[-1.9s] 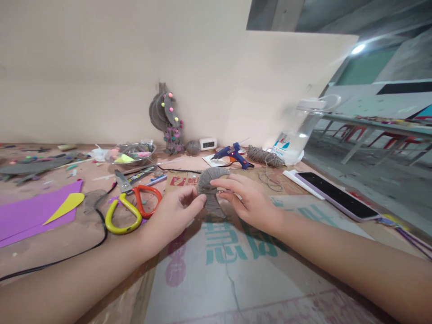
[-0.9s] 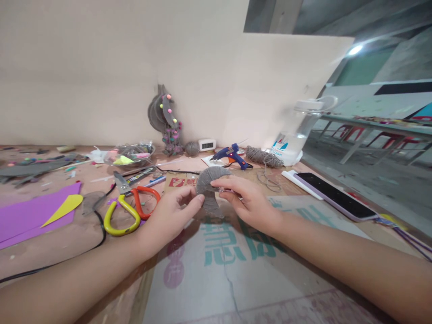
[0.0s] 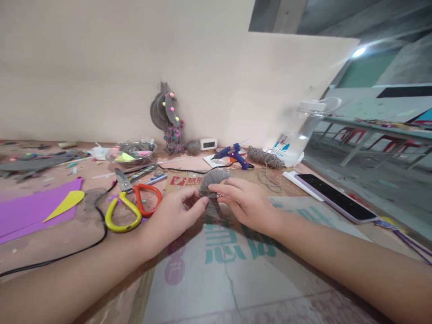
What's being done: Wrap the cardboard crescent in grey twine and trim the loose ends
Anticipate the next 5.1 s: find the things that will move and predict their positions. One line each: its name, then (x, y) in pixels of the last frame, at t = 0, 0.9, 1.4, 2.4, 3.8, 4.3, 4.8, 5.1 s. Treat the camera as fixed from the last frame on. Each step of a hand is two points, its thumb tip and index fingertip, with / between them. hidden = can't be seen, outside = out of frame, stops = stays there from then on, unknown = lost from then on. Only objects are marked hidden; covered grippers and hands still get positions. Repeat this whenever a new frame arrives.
grey twine-wrapped crescent: (209, 183) (208, 183) (213, 186) (214, 193) (202, 188) stops
small metal thread snips: (219, 195) (220, 193) (231, 194) (230, 197) (227, 187) (219, 189) stops
left hand: (207, 198)/(200, 211) (207, 199)/(203, 206) (211, 200)/(210, 204) (213, 204)/(212, 205) (204, 187)/(198, 197) stops
right hand: (224, 196)/(210, 188) (223, 196)/(212, 187) (220, 196)/(224, 203) (215, 198)/(219, 207) (223, 193)/(217, 184) stops

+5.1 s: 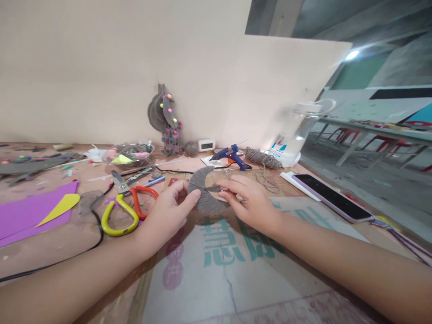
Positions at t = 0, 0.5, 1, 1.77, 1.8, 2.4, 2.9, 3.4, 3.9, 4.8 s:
small metal thread snips: (216, 189) (216, 189) (216, 190) (216, 190) (216, 190) (215, 190) (216, 191) (226, 191) (230, 190) (225, 199)
left hand: (203, 189)/(198, 198) (203, 190)/(198, 199) (203, 189)/(198, 197) (202, 191)/(196, 200) (202, 191)/(196, 200) (205, 192)/(196, 201) (203, 192)/(196, 201) (204, 190)/(201, 198) (206, 190)/(203, 199) (211, 201)/(206, 207)
right hand: (222, 192)/(214, 185) (222, 193)/(214, 185) (221, 194)/(215, 185) (220, 193)/(213, 186) (220, 194)/(213, 187) (220, 195)/(213, 187) (220, 195)/(211, 186) (216, 199)/(216, 192) (217, 193)/(221, 205) (212, 202)/(217, 208)

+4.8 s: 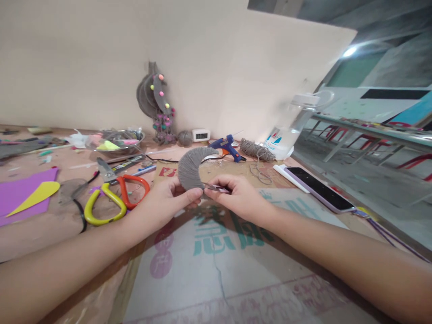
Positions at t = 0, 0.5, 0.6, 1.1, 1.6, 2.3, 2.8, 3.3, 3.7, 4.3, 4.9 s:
grey twine-wrapped crescent: (190, 169) (191, 168) (190, 169) (193, 173) (194, 173) (194, 173) (197, 173) (201, 178) (201, 180) (201, 180) (198, 173)
small metal thread snips: (218, 188) (221, 174) (220, 181) (215, 190) (214, 193) (216, 191) (225, 196) (225, 197) (225, 201) (224, 196) (219, 192)
left hand: (203, 190)/(199, 197) (199, 184)/(200, 191) (198, 185)/(199, 192) (201, 189)/(201, 196) (203, 190)/(201, 200) (203, 190)/(201, 199) (205, 192)/(203, 199) (206, 195)/(202, 206) (207, 198)/(199, 211) (206, 197)/(201, 208) (205, 196)/(203, 202)
right hand: (205, 191)/(209, 197) (225, 176)/(214, 170) (223, 184)/(216, 180) (220, 194)/(214, 188) (220, 196)/(213, 190) (221, 195)/(216, 189) (213, 204)/(216, 198) (212, 200)/(212, 208) (210, 204)/(213, 209) (220, 202)/(212, 194) (225, 195)/(219, 191)

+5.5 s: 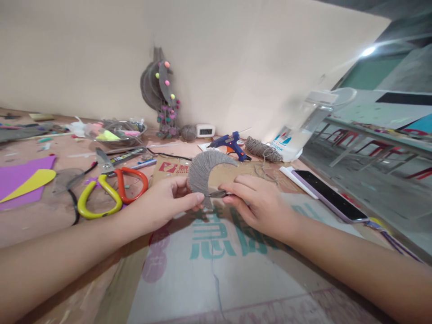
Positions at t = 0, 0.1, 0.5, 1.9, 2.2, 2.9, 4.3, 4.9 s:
small metal thread snips: (218, 193) (218, 193) (218, 194) (221, 191) (226, 204) (233, 190) (219, 190) (217, 191)
left hand: (204, 195)/(205, 198) (205, 196)/(206, 199) (206, 196)/(206, 199) (205, 196)/(205, 202) (213, 204)/(215, 202) (208, 201)/(215, 197) (206, 192)/(206, 195) (209, 186)/(202, 194)
right hand: (226, 198)/(222, 192) (226, 198)/(221, 192) (227, 197)/(222, 193) (227, 196)/(223, 191) (213, 209)/(216, 207) (224, 192)/(218, 183) (221, 196)/(213, 185) (222, 199)/(214, 186)

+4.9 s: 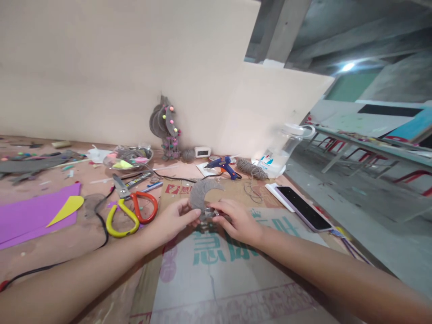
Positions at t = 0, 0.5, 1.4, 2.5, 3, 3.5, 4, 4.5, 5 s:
right hand: (215, 219)/(209, 208) (217, 211)/(212, 199) (216, 216)/(212, 208) (217, 216)/(213, 207) (217, 216)/(212, 209) stops

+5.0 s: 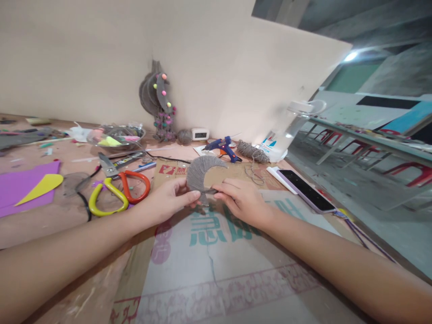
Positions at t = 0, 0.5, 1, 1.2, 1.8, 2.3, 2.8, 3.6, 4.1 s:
small metal thread snips: (211, 191) (212, 191) (212, 191) (212, 191) (212, 191) (212, 191) (212, 191) (224, 188) (220, 196)
left hand: (202, 193)/(203, 194) (201, 193)/(202, 194) (201, 194)/(202, 194) (202, 195)/(202, 195) (206, 193)/(204, 194) (203, 194)/(203, 195) (203, 193)/(203, 194) (202, 194)/(203, 196) (204, 202)/(203, 203)
right hand: (216, 195)/(212, 190) (217, 195)/(213, 190) (217, 195)/(213, 189) (216, 196)/(213, 190) (219, 195)/(215, 190) (218, 196)/(213, 191) (218, 194)/(213, 190) (213, 190)/(211, 194) (207, 198)/(212, 207)

